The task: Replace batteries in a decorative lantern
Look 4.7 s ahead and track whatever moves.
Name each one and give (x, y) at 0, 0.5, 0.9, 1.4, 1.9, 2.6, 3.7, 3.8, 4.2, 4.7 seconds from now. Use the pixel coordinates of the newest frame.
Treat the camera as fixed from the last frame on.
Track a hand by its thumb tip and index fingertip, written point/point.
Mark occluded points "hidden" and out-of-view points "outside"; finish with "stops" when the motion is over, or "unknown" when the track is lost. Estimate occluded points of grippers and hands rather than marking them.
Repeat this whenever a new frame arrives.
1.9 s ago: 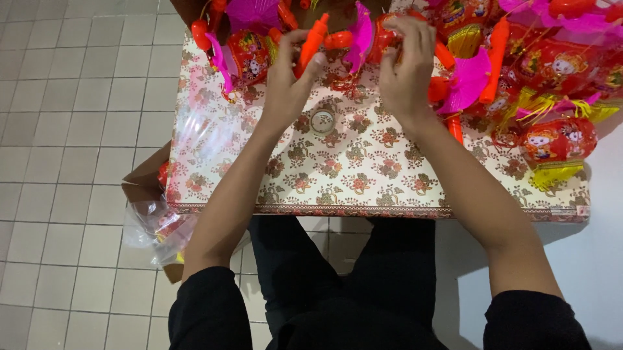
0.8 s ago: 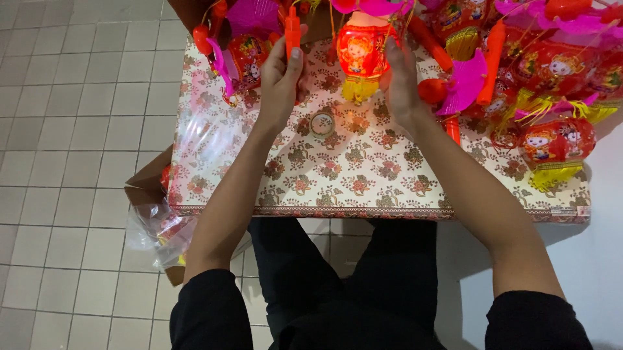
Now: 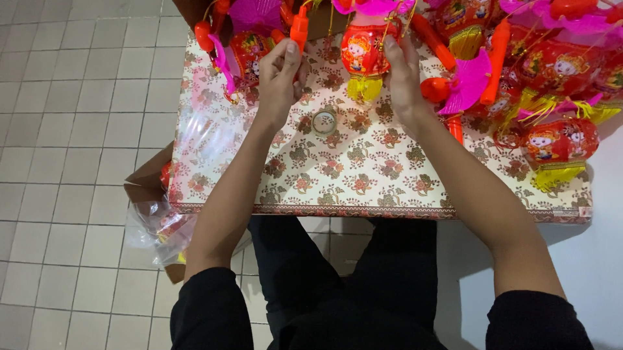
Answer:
red lantern with pink canopy and yellow tassel: (366, 47) (367, 46) (377, 42) (376, 44) (390, 30) stops
orange lantern handle tube: (297, 41) (294, 40) (295, 41) (329, 76) (326, 81) (323, 87) stops
small orange handle cap: (303, 14) (297, 11) (298, 14) (352, 63) (348, 80) (347, 83) (346, 87) (346, 88) stops
left hand: (294, 44)/(305, 64) (286, 41)/(313, 47) (296, 44)/(309, 51) (336, 88)/(333, 71) (334, 90)/(333, 70) (336, 105)/(326, 77) (336, 91)/(332, 81) (348, 107)/(333, 78) (332, 84)/(319, 97) (330, 98)/(330, 89)
right hand: (388, 42)/(398, 29) (386, 40)/(403, 27) (360, 57)/(397, 16) (369, 72)/(384, 17) (336, 88)/(342, 69) (335, 95)/(348, 75) (351, 84)/(353, 82) (352, 87)/(352, 82) (349, 86)/(351, 83) (340, 95)/(349, 84)

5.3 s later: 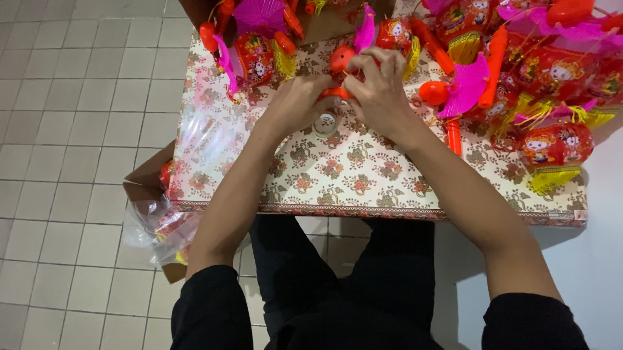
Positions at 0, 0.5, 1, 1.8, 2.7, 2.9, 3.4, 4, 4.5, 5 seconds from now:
orange lantern handle tube: (327, 93) (326, 92) (322, 86) (308, 73) (317, 89) (319, 89) (302, 66) (305, 68) (308, 72) (318, 83)
small orange handle cap: (348, 94) (345, 91) (345, 95) (335, 99) stops
blue and white battery: hidden hidden hidden hidden hidden (340, 98) (340, 91) (326, 110) (323, 116) (323, 116)
left hand: (333, 96)/(333, 95) (341, 93)/(330, 96) (327, 94)/(330, 82) (318, 80)/(317, 68) (325, 96)/(327, 86) (326, 96)/(327, 82) (315, 72)/(308, 56) (314, 75)/(310, 61) (315, 73)/(315, 63) (321, 82)/(321, 76)
right hand: (351, 90)/(353, 87) (353, 82)/(355, 87) (343, 103)/(342, 81) (334, 120)/(339, 108) (331, 102)/(336, 92) (339, 96)/(342, 93) (354, 89)/(358, 85) (341, 105)/(340, 100) (343, 97)/(337, 84) (342, 103)/(338, 86)

